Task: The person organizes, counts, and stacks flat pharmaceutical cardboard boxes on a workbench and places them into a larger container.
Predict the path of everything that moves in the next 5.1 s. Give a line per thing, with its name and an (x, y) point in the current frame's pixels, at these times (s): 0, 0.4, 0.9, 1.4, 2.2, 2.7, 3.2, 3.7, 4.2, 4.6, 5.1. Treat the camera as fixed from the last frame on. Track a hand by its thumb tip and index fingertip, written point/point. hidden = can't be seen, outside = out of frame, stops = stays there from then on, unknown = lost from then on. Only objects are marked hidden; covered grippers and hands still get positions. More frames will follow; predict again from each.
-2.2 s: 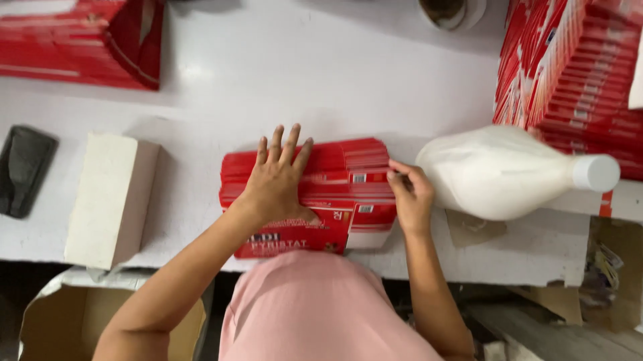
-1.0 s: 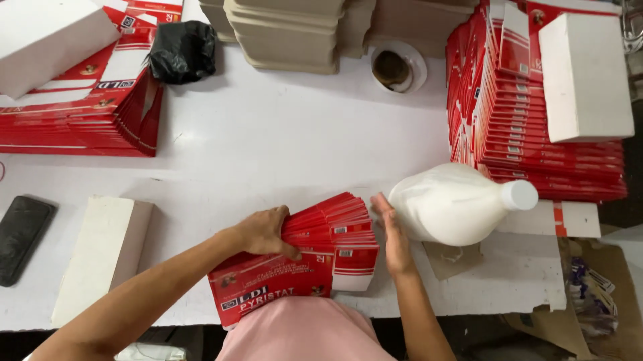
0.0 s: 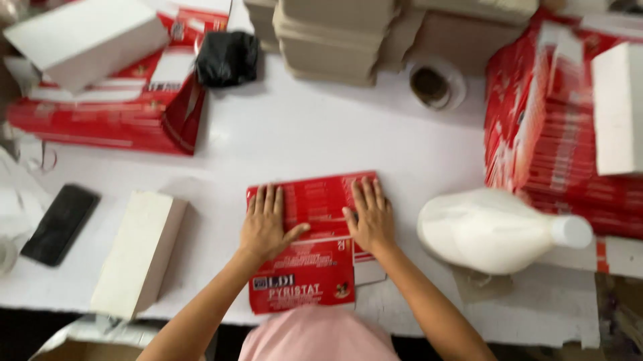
bundle of flat red Pyristat cartons: (311, 241) (311, 240) (311, 250) (314, 249) (338, 232) (348, 246) (337, 244) (316, 200) (312, 231) (315, 235) (299, 267)
left hand: (309, 226)/(275, 186) (305, 231)/(276, 194) (279, 246)/(259, 221) (288, 250)/(257, 219) (284, 280)/(255, 243) (365, 301)/(371, 210) (222, 276)/(199, 206) (187, 213)/(236, 192) (277, 209)/(256, 192) (283, 227)/(278, 214) (233, 268)/(226, 247)
right hand: (344, 208)/(356, 181) (345, 216)/(355, 188) (343, 219)/(353, 188) (407, 197)/(391, 192) (372, 264)/(372, 186) (357, 276)/(343, 254) (366, 265)/(338, 229) (410, 231)/(418, 188) (371, 229)/(376, 210) (374, 232)/(381, 211) (383, 244)/(380, 199)

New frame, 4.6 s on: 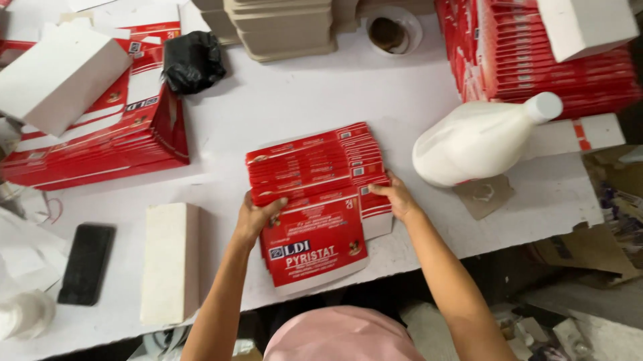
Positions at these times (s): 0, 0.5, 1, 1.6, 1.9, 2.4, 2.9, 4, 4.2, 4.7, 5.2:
bundle of flat red Pyristat cartons: (316, 206) (309, 229) (493, 95) (578, 2) (526, 58) (518, 62) (515, 62) (505, 90) (507, 78) (514, 67) (514, 67)
white rectangular weight block: (588, 26) (588, 26) outside outside outside outside outside (568, 24) (564, 18) (583, 16) (609, 46)
left hand: (285, 205)/(277, 197) (250, 248)/(238, 233) outside outside (473, 31)/(458, 24) (476, 27)/(454, 10) (500, 30)/(443, 48) (468, 21)/(433, 1) (473, 16)/(434, 2) (294, 234)/(279, 224) (293, 292)/(286, 276)
right hand: (369, 186)/(370, 168) (377, 182)/(365, 148) outside (602, 49)/(596, 42) outside outside (529, 52)/(564, 4) (537, 31)/outside (534, 31)/outside (588, 4)/outside unknown

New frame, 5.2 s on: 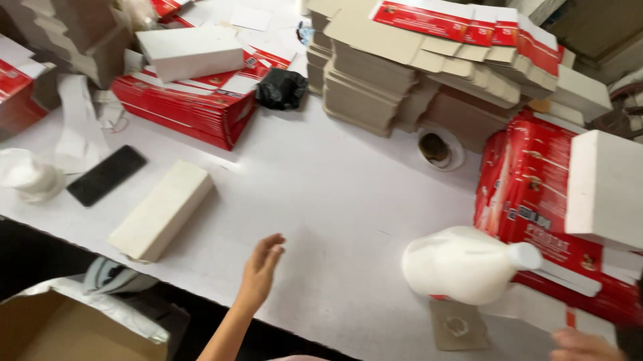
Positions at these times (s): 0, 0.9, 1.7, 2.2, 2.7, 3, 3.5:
large open white-and-brown cardboard box: (80, 326) (80, 326) (71, 344) (105, 312) (96, 299) (45, 301) (29, 305)
left hand: (275, 246)/(277, 235) outside outside outside outside outside outside

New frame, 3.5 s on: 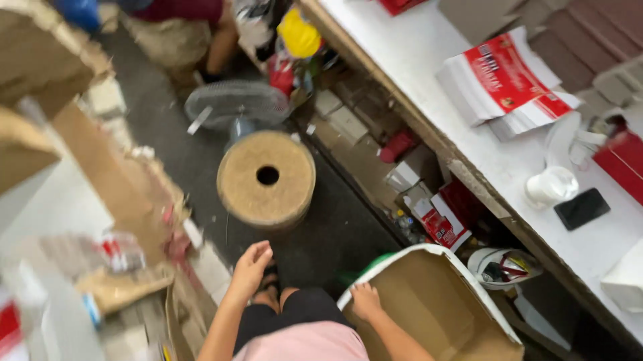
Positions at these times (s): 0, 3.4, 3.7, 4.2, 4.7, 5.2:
large open white-and-brown cardboard box: (432, 311) hidden (473, 161) (473, 161) (473, 161) (434, 298)
left hand: (269, 248)/(270, 239) (319, 153)/(317, 154) (306, 141)/(303, 147) (330, 113)/(331, 118) (367, 139)/(367, 140) (362, 139)/(363, 138)
right hand: (357, 301)/(353, 288) (393, 119)/(395, 89) (387, 97)/(402, 77) (423, 128)/(417, 132) (448, 240)/(452, 245) (369, 293)/(379, 301)

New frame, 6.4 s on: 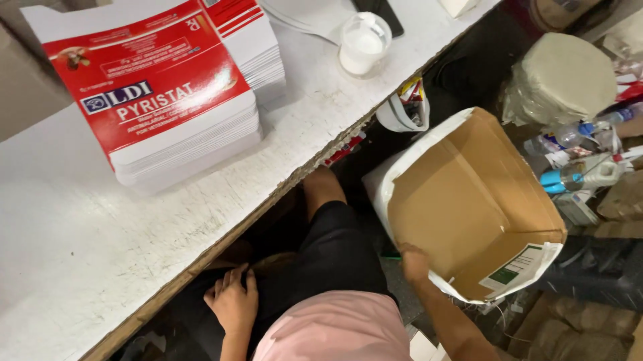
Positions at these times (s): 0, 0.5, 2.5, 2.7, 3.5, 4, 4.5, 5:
right hand: (405, 258)/(400, 245) (417, 252)/(416, 240) (320, 226)/(314, 217) (331, 230)/(325, 220) (353, 251)/(352, 240) (262, 178)/(261, 159) (321, 185)/(316, 175) (276, 179)/(272, 161)

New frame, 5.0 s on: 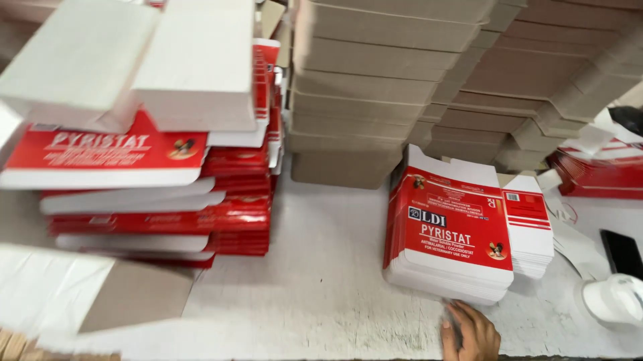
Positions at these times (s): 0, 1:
left hand: (298, 357)/(286, 342) (177, 303)/(27, 333)

